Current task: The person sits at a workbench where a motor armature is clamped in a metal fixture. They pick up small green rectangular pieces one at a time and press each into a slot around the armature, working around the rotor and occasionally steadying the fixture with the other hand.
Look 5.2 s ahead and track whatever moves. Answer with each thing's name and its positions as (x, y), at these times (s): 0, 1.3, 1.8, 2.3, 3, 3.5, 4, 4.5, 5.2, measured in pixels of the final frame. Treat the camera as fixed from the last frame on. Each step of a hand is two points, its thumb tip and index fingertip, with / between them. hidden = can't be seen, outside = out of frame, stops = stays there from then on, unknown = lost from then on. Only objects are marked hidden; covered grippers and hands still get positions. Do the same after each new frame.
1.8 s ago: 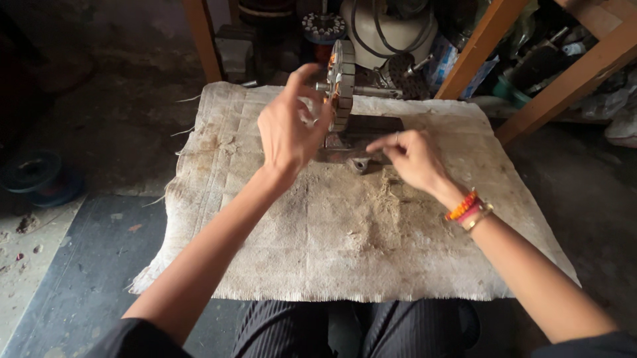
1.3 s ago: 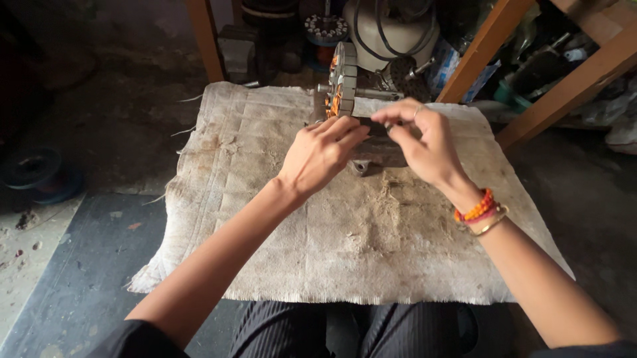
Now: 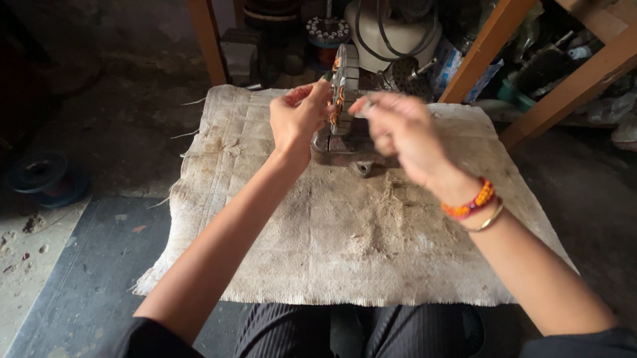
left hand: (323, 82)/(325, 88) (356, 146)/(362, 137) (313, 99)/(324, 98) (314, 92)/(324, 89) (327, 93)/(323, 91) (318, 126)/(320, 99) (357, 153)/(365, 147) (311, 103)/(320, 96) (308, 94)/(320, 88)
right hand: (367, 108)/(355, 115) (381, 132)/(362, 110) (370, 118)/(362, 99) (361, 122)/(359, 117) (392, 102)/(381, 92) (383, 172)/(369, 170) (385, 143)/(368, 125) (369, 112)/(365, 103) (352, 133)/(343, 137)

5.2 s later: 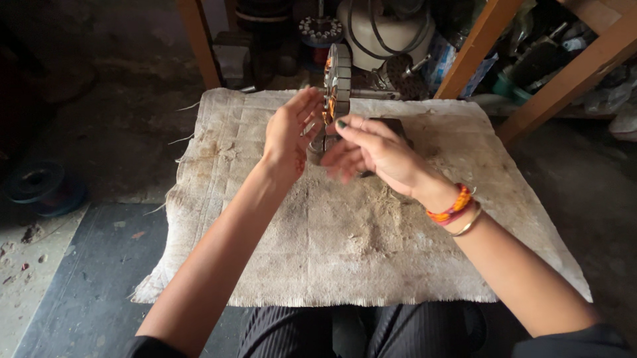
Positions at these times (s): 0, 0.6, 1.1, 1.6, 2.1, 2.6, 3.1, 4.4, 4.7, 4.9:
thin copper wire: (325, 127) hidden hidden hidden hidden hidden hidden (351, 131) (342, 134) (335, 136)
left hand: (303, 94)/(314, 88) (314, 94)/(314, 90) (335, 174)/(355, 153) (339, 196)/(347, 186) (335, 201)/(337, 193) (337, 200)/(334, 195) (333, 205)/(330, 196) (321, 172)/(324, 142) (339, 148)/(345, 126) (342, 141)/(342, 133)
right hand: (347, 132)/(339, 137) (401, 107)/(386, 100) (373, 193)/(355, 187) (358, 143)/(354, 126) (341, 162)/(338, 146) (343, 161)/(339, 145) (342, 165)/(341, 143) (357, 171)/(344, 156) (358, 174)/(348, 159) (370, 152)/(353, 132)

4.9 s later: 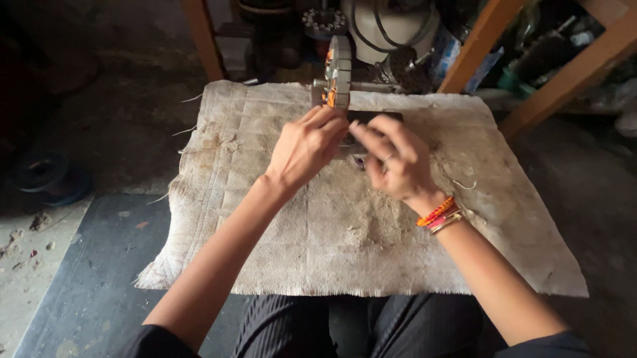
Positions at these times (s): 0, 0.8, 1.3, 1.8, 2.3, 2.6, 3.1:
thin copper wire: (336, 130) (311, 137) (299, 136) (293, 124) (289, 114) (285, 108) hidden
left hand: (343, 134)/(344, 127) (299, 96)/(310, 97) (311, 118)/(311, 109) (336, 122)/(348, 108) (302, 99)/(312, 92) (293, 91)/(300, 87) (309, 74)/(307, 72)
right hand: (371, 145)/(355, 125) (362, 106)/(358, 102) (367, 108)/(362, 105) (369, 107)/(364, 103) (368, 102)/(364, 97) (350, 114)/(339, 115) (390, 72)/(380, 64)

